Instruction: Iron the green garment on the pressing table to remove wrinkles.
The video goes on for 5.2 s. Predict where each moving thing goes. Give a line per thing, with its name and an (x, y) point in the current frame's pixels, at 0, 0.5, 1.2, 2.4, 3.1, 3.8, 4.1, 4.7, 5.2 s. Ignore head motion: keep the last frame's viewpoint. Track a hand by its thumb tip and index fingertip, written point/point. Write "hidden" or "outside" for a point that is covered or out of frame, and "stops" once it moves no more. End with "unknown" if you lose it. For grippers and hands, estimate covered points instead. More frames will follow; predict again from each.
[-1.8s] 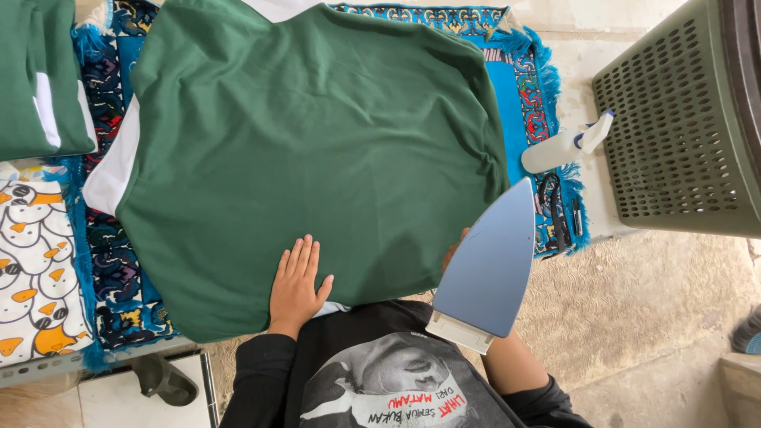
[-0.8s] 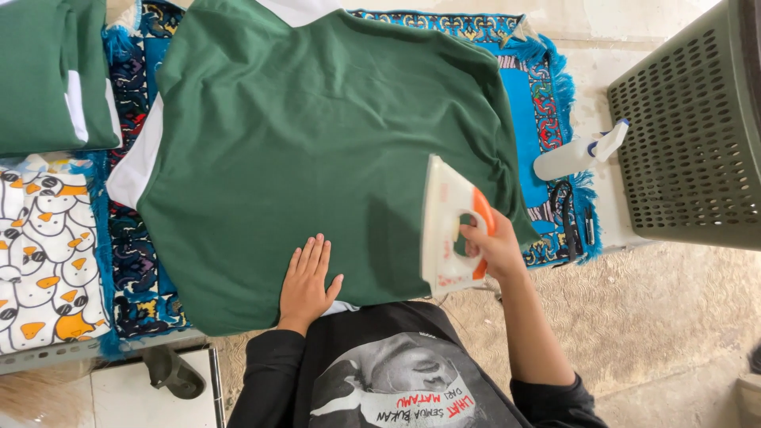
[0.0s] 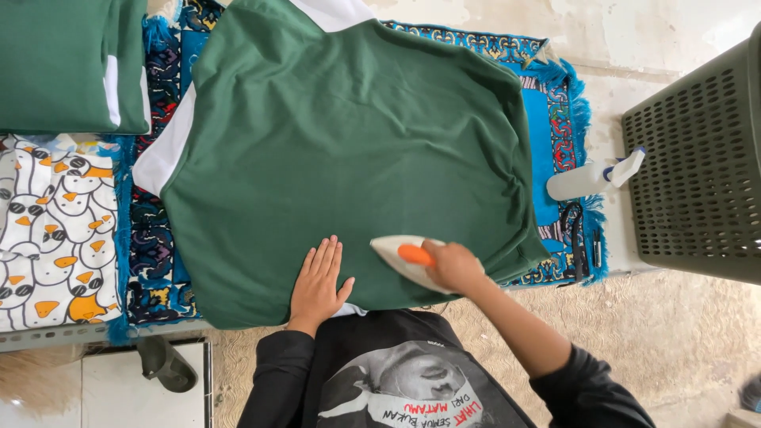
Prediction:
white and orange iron: (419, 260) (491, 191) (373, 169) (380, 203) (426, 247) (428, 247) (428, 250) (427, 242) (416, 237)
left hand: (353, 278)/(340, 245) (351, 279)/(338, 245) (270, 317)/(253, 283) (254, 302)/(254, 291) (326, 242)/(323, 212) (242, 187)/(228, 166) (328, 224)/(340, 206) (267, 171)/(271, 149) (329, 239)/(327, 209)
right hand: (430, 264)/(431, 249) (497, 178)/(509, 173) (382, 163)/(383, 158) (392, 199)/(395, 192) (439, 258)/(446, 249) (438, 257)/(446, 247) (437, 258)/(446, 247) (437, 257)/(446, 246) (426, 238)/(429, 229)

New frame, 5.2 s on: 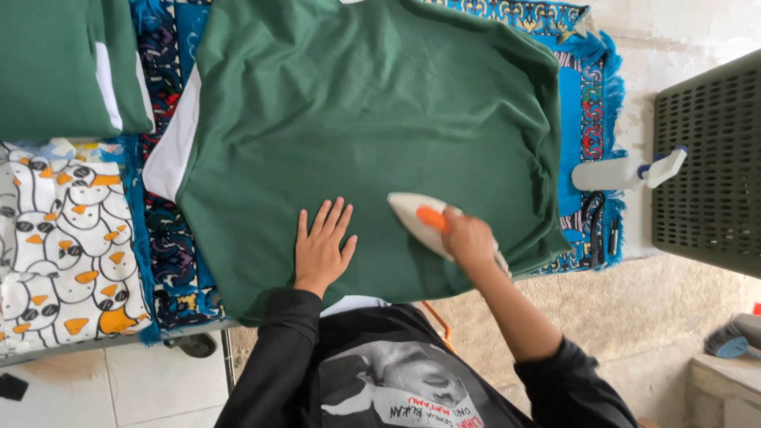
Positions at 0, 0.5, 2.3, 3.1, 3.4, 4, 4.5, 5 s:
white and orange iron: (438, 227) (416, 257) (442, 243) (432, 248) (356, 206) (297, 245) (320, 270) (526, 212)
left hand: (354, 236)/(351, 205) (322, 248)/(301, 217) (216, 194)/(198, 171) (349, 263)/(338, 234) (281, 296)/(247, 279) (256, 306)/(257, 309) (241, 315)/(243, 316) (226, 322)/(230, 321)
right hand: (448, 229)/(452, 219) (425, 259)/(422, 246) (449, 245)/(461, 238) (433, 259)/(439, 246) (366, 202)/(366, 199) (308, 238)/(301, 233) (333, 265)/(328, 258) (539, 205)/(548, 202)

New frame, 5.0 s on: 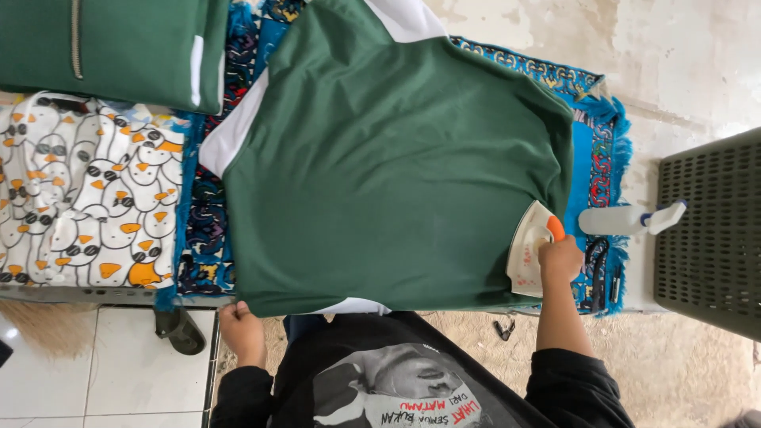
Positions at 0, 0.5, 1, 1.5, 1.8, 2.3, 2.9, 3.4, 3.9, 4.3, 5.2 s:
white and orange iron: (535, 250) (635, 314) (674, 284) (659, 297) (632, 315) (629, 290) (628, 296) stops
left hand: (237, 305)/(241, 306) (244, 291)/(238, 305) (323, 273)/(298, 268) (470, 314)/(495, 293) (468, 315)/(500, 291) (464, 314)/(500, 298) (467, 311)/(496, 303) (481, 327)/(478, 308) (480, 277)/(483, 249) (461, 285)/(458, 252) (464, 286)/(461, 253)
right hand: (548, 244)/(557, 244) (643, 319)/(645, 328) (667, 292)/(696, 293) (643, 302)/(660, 302) (620, 325)/(638, 325) (619, 302)/(634, 299) (558, 285)/(556, 300) (560, 316)/(564, 313) (542, 256)/(555, 233) (510, 289)/(536, 264) (525, 277)/(557, 264)

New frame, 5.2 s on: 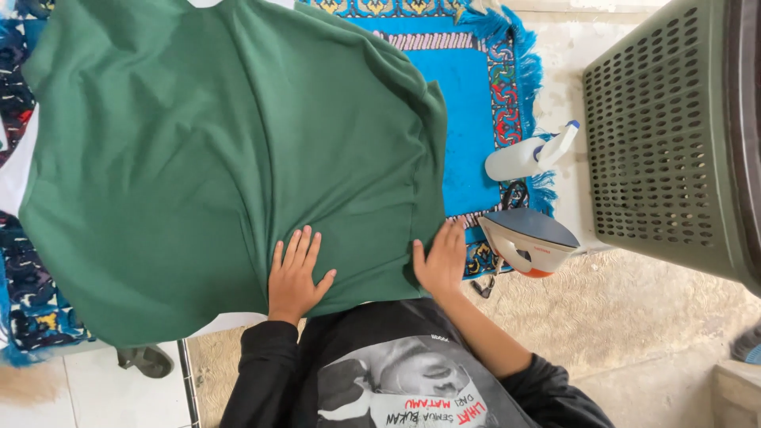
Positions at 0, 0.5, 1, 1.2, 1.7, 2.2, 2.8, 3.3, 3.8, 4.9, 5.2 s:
left hand: (335, 270)/(321, 235) (340, 273)/(324, 236) (356, 311)/(369, 287) (328, 279)/(305, 249) (325, 280)/(299, 248) (323, 283)/(302, 250) (323, 282)/(302, 251) (353, 271)/(350, 237) (401, 266)/(407, 233) stops
right hand: (413, 244)/(446, 222) (420, 276)/(443, 249) (401, 282)/(408, 259) (342, 274)/(330, 247) (373, 264)/(375, 237) (391, 247)/(391, 219) (410, 233)/(411, 221) (417, 227)/(417, 222) stops

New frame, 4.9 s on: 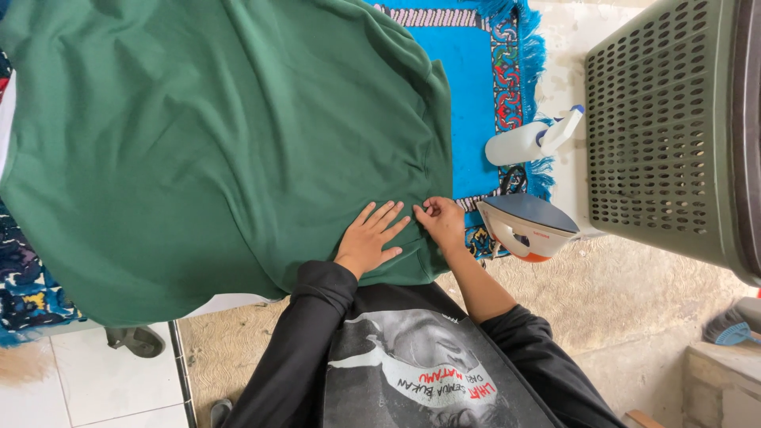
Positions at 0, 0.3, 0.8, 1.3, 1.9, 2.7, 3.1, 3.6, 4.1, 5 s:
green garment with white panels: (231, 138) (231, 138) (231, 138) (231, 138) (231, 138) (231, 138) (231, 138) (231, 138) (231, 138) (253, 161)
right hand: (417, 206)/(426, 205) (422, 206)/(424, 204) (418, 207)/(418, 204) (413, 209)/(414, 204) (420, 204)/(426, 203) (421, 204)/(426, 203) (417, 206)/(417, 200) (412, 210)/(418, 210) (419, 202)/(424, 201) (408, 276)/(377, 248)

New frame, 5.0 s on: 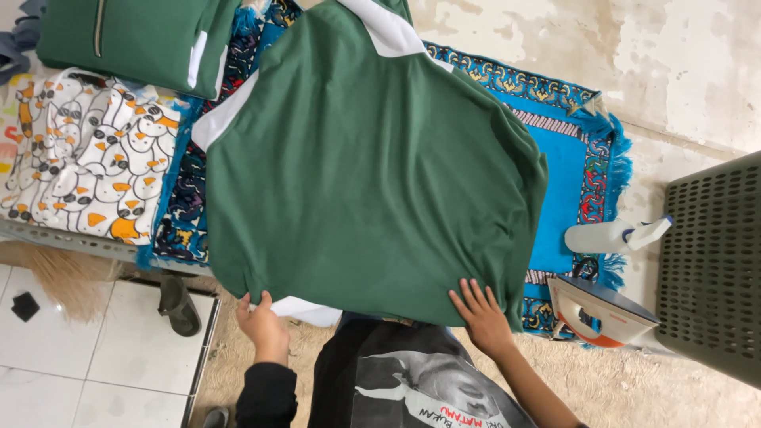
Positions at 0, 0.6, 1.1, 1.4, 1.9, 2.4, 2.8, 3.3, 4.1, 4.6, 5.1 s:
left hand: (269, 288)/(247, 291) (230, 316)/(223, 309) (231, 259)/(218, 260) (176, 246)/(167, 252) (217, 281)/(208, 287) (330, 275)/(335, 252) (322, 273)/(329, 246) stops
right hand: (468, 328)/(451, 292) (495, 324)/(503, 296) (490, 313)/(488, 311) (538, 302)/(560, 292) (504, 338)/(527, 342) (355, 285)/(353, 276) (344, 267)/(345, 264) (351, 257)/(354, 254) (341, 243)/(344, 241) (335, 234)/(338, 235) (344, 226)/(342, 228)

